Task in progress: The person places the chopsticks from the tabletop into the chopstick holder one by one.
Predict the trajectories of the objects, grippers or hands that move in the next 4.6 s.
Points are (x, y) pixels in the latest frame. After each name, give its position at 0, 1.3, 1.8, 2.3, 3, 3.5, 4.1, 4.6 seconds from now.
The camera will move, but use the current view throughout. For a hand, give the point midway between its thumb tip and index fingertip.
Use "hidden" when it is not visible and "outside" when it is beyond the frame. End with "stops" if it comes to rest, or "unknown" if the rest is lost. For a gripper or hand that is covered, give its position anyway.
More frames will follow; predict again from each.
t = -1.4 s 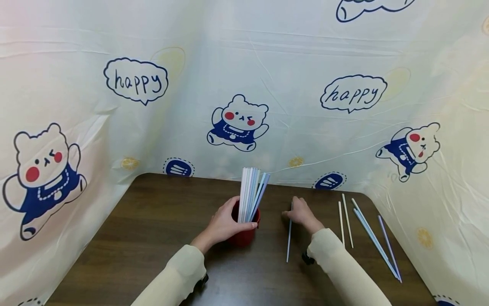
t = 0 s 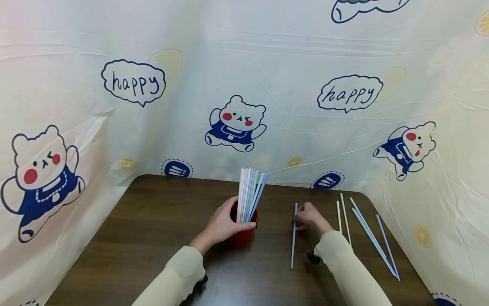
blue chopstick: (293, 236) (286, 205) (279, 189) (274, 181) (262, 187) (261, 189) (257, 193) (253, 198)
right hand: (288, 220) (288, 185) (284, 170) (277, 166) (260, 172) (258, 176) (252, 182) (247, 193)

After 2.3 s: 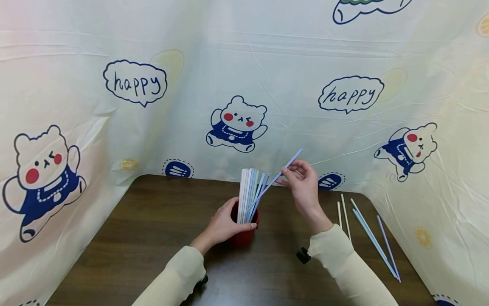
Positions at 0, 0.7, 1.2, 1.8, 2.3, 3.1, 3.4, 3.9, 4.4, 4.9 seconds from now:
blue chopstick: (275, 181) (263, 187) (262, 190) (258, 194) (254, 199) stops
right hand: (278, 167) (261, 172) (259, 176) (253, 182) (248, 193) (259, 189) (278, 185) (303, 189) (314, 205) (317, 206)

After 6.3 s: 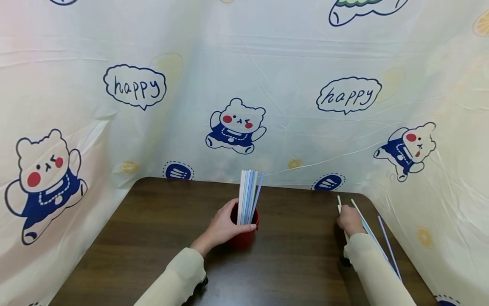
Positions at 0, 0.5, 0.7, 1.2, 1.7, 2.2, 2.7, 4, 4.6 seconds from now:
pale green chopstick: (343, 223) (340, 222) (340, 222) (333, 225) (320, 226) (307, 203) (301, 190) (287, 184) (277, 187)
pale pink chopstick: (345, 235) (345, 240) (345, 242) (336, 245) (332, 237) stops
right hand: (336, 219) (336, 222) (335, 222) (326, 225) (314, 221) (301, 199) (296, 187) (280, 180) (270, 186)

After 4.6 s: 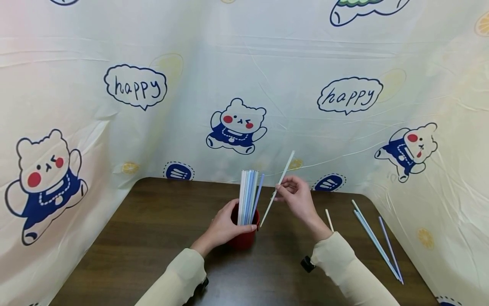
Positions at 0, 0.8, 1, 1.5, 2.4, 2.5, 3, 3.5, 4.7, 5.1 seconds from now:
pale green chopstick: (277, 188) (270, 196) (270, 196) (273, 187) (263, 197) (260, 201) stops
pale pink chopstick: (332, 227) (332, 227) (332, 227) (332, 227) (332, 227) (332, 227) (332, 227) hidden (322, 245) (315, 245)
right hand: (270, 186) (262, 194) (262, 194) (266, 184) (254, 201) (250, 207) (257, 203) (289, 199) (316, 221) (310, 222)

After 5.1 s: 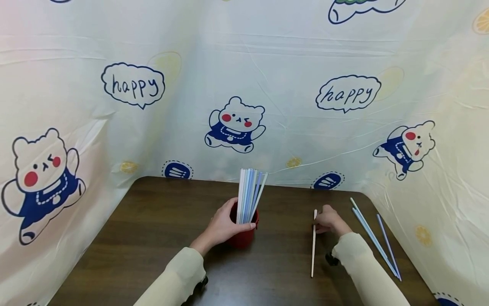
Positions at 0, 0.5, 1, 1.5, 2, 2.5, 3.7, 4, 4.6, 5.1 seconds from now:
pale pink chopstick: (314, 243) (308, 240) (299, 215) (296, 184) (283, 178) (273, 188) (266, 196) (260, 201) stops
right hand: (309, 220) (306, 221) (305, 201) (306, 169) (293, 162) (281, 171) (269, 181) (256, 194) (268, 189) (294, 194)

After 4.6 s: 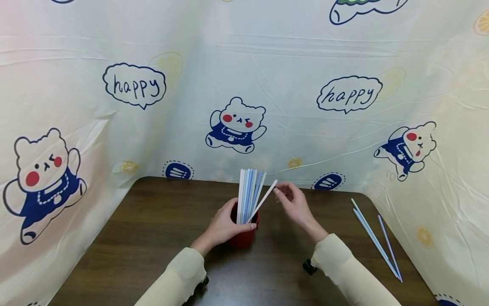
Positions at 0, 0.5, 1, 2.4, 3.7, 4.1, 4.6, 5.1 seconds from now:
light blue chopstick: (375, 242) (375, 242) (375, 242) (375, 239) (341, 251) (337, 240) (314, 219) (303, 208)
light blue chopstick: (379, 245) (379, 245) (379, 245) hidden (349, 251) (342, 261) stops
right hand: (269, 189) (294, 195) (326, 208) (347, 217) (329, 225) (322, 212) (308, 192) (301, 182)

